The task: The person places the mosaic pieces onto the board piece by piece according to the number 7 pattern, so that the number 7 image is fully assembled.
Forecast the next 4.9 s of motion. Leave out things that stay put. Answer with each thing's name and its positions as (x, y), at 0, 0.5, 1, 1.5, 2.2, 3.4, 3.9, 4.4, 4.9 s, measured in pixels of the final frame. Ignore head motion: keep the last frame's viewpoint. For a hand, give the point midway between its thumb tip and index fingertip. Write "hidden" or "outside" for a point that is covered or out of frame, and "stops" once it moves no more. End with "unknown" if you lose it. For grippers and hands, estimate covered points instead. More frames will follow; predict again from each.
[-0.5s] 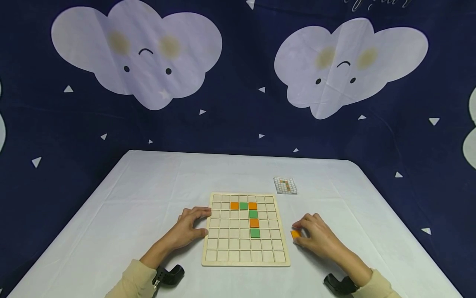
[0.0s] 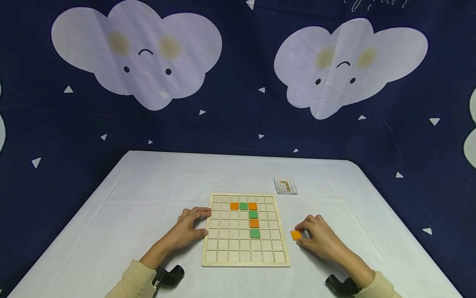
orange square mosaic tile: (296, 235) (297, 236) (297, 236) (296, 235) (286, 231) (267, 235) (262, 239) (258, 242) (257, 243)
right hand: (298, 237) (300, 237) (300, 238) (300, 236) (290, 233) (271, 236) (265, 241) (261, 244) (260, 245)

